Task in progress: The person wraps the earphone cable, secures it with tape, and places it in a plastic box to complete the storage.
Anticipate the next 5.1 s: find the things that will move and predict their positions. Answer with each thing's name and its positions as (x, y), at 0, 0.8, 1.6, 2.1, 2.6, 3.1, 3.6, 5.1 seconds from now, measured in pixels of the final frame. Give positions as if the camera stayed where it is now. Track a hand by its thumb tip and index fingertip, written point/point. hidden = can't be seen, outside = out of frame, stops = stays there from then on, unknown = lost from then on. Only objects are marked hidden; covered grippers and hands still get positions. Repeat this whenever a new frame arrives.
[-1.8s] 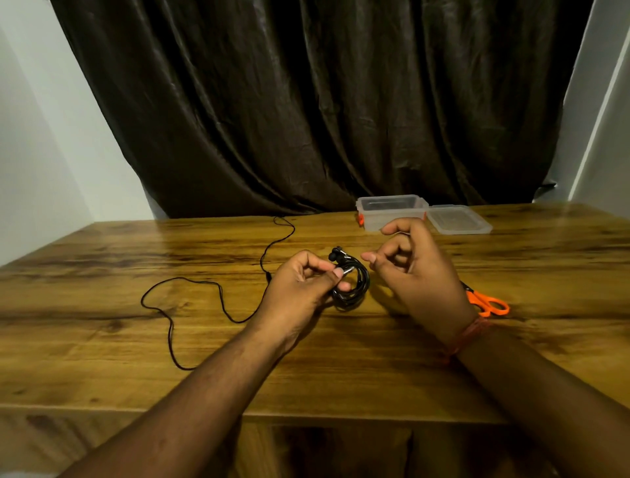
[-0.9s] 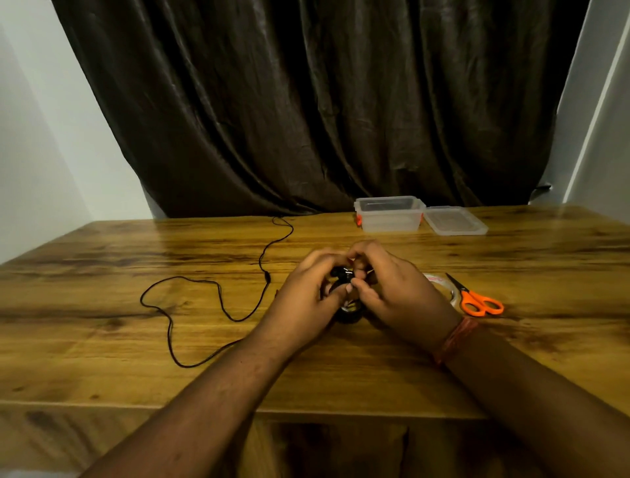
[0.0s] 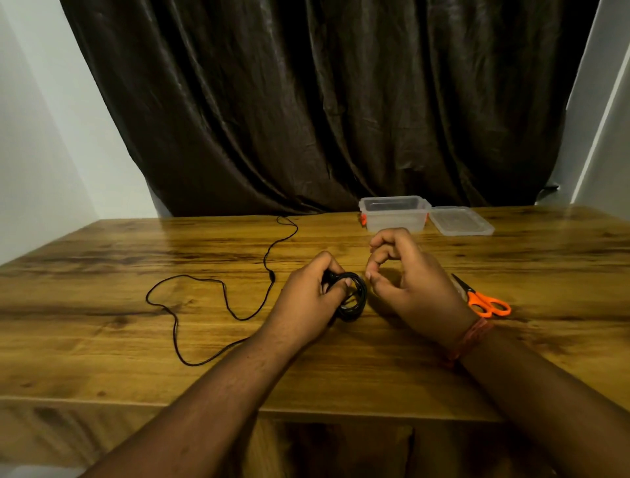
black earphones: (348, 296) (353, 299) (351, 295) (356, 300) (356, 311) (353, 313) (354, 314) (348, 307)
left hand: (348, 278)/(342, 278) (358, 282)/(352, 281) (354, 274)/(349, 276) (357, 278)/(354, 282) (363, 291)/(362, 291) (362, 296)/(359, 293) (363, 296)/(358, 297) (351, 289)/(342, 285)
right hand: (369, 274)/(370, 244) (364, 271)/(358, 244) (375, 273)/(371, 254) (368, 291)/(364, 262) (372, 307)/(349, 273) (378, 299)/(341, 265) (377, 291)/(342, 263) (354, 274)/(333, 252)

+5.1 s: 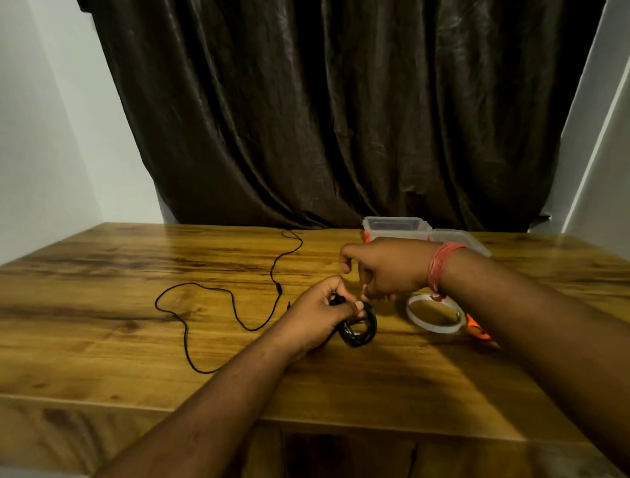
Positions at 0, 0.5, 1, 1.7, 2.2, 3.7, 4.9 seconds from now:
black earphones: (355, 323) (339, 316) (338, 304) (342, 315) (332, 313) (342, 318) (343, 314)
left hand: (358, 306)/(350, 302) (342, 301)/(341, 291) (341, 285)/(334, 284) (346, 292)/(341, 290) (335, 290)/(329, 286) (345, 296)/(337, 291) (335, 302)/(337, 299)
right hand: (362, 292)/(343, 270) (342, 311)/(331, 277) (348, 290)/(347, 273) (353, 289)/(347, 268) (343, 293)/(336, 271) (348, 297)/(344, 289) (353, 303)/(355, 304)

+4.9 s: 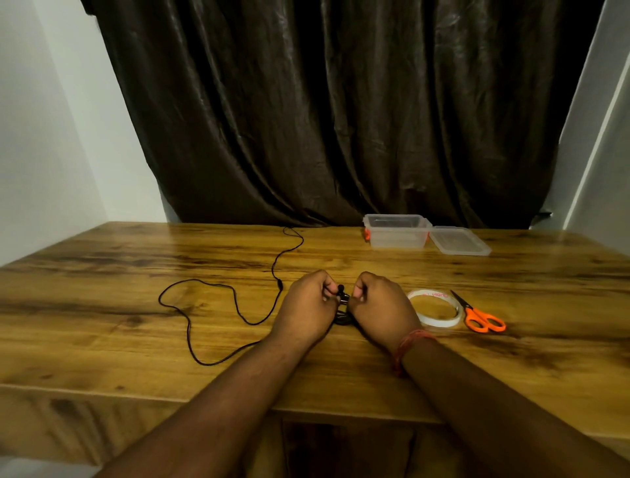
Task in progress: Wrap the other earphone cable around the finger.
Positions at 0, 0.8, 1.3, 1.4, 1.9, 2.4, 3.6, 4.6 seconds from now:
left hand: (335, 297)/(337, 294) (338, 298)/(348, 282) (333, 277)/(338, 266) (325, 271)/(334, 262) (311, 272)/(322, 262) (265, 338)/(265, 317) (342, 317)/(349, 301) (289, 364)/(288, 359)
right hand: (353, 298)/(355, 299) (353, 297)/(342, 295) (369, 277)/(359, 272) (373, 276)/(363, 268) (378, 284)/(361, 272) (382, 284)/(366, 276) (349, 308)/(342, 309) (276, 331)/(282, 331)

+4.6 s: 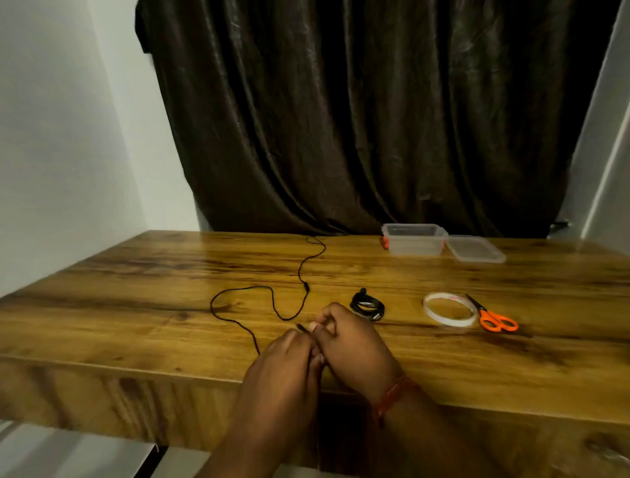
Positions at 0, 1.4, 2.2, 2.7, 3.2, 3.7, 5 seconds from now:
black earphones: (273, 301) (284, 308) (335, 334) (304, 284) (324, 306) (303, 276) (324, 281)
left hand: (322, 351)/(320, 347) (284, 322)/(298, 299) (332, 318)/(348, 315) (297, 258)/(305, 252) (328, 291)/(339, 288) (304, 272)/(313, 258) (322, 289)/(332, 286)
right hand: (309, 324)/(314, 324) (302, 393)/(295, 372) (342, 282)/(339, 289) (313, 292)/(309, 290) (342, 269)/(339, 271) (307, 311)/(308, 312) (322, 293)/(321, 295)

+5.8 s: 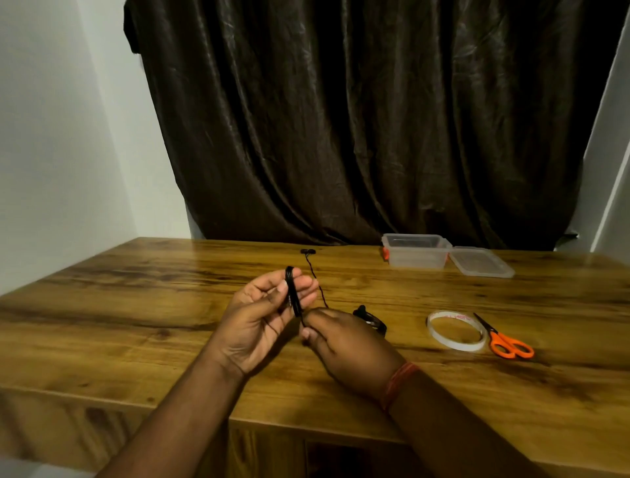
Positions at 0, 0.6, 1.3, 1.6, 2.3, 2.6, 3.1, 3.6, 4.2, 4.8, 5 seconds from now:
black earphones: (293, 293) (311, 328) (283, 284) (311, 305) (283, 286) (310, 312) (311, 315) (308, 314) (320, 331) (319, 327) (319, 325)
left hand: (294, 287)/(303, 276) (312, 317)/(327, 315) (280, 281)/(290, 267) (311, 306)/(320, 300) (281, 284)/(293, 271) (312, 308)/(321, 303) (310, 308)/(317, 308) (301, 307)/(312, 302) (312, 321)/(316, 328) (311, 307)/(307, 305) (312, 304)/(310, 303)
right hand: (302, 329)/(301, 331) (322, 305)/(318, 302) (286, 340)/(290, 336) (311, 308)/(305, 308) (293, 334)/(299, 336) (311, 312)/(309, 309) (330, 295)/(321, 295) (328, 300)/(322, 301) (313, 319)/(302, 308) (318, 306)/(319, 305) (321, 304)/(321, 306)

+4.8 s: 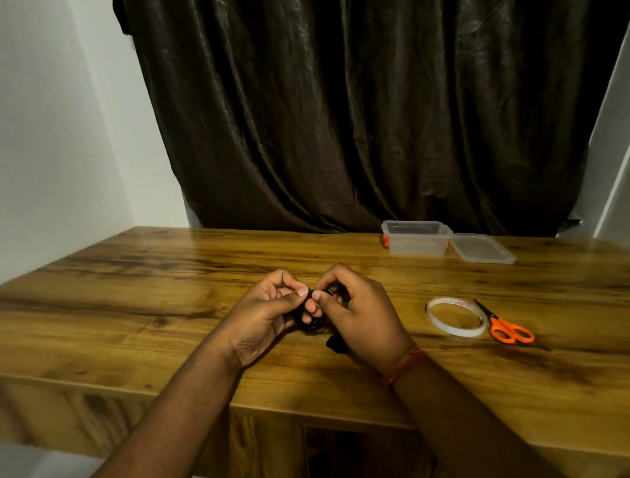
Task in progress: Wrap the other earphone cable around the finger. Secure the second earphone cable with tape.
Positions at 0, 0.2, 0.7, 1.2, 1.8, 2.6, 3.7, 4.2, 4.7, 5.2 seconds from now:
black earphones: (316, 313) (317, 311) (312, 307) (312, 311) (311, 308) (306, 299) (306, 292) (307, 295) (307, 292) (311, 290)
roll of clear tape: (456, 316) (456, 316) (456, 316) (456, 316) (456, 316) (370, 267) (345, 286) (343, 286) (355, 290) (358, 291)
left hand: (308, 294)/(304, 291) (310, 291)/(307, 290) (300, 297)/(304, 292) (304, 301)/(310, 297) (293, 274)/(309, 295) (294, 273)/(306, 278) (325, 299)/(325, 292) (325, 296)/(327, 295) (310, 288)/(317, 292) (300, 279)/(305, 287)
right hand: (316, 293)/(317, 292) (318, 291)/(319, 292) (319, 287)/(321, 289) (319, 287)/(322, 288) (323, 285)/(319, 280) (379, 281)/(376, 285) (346, 304)/(343, 300) (349, 300)/(343, 297) (379, 280)/(367, 288) (386, 275)/(375, 283)

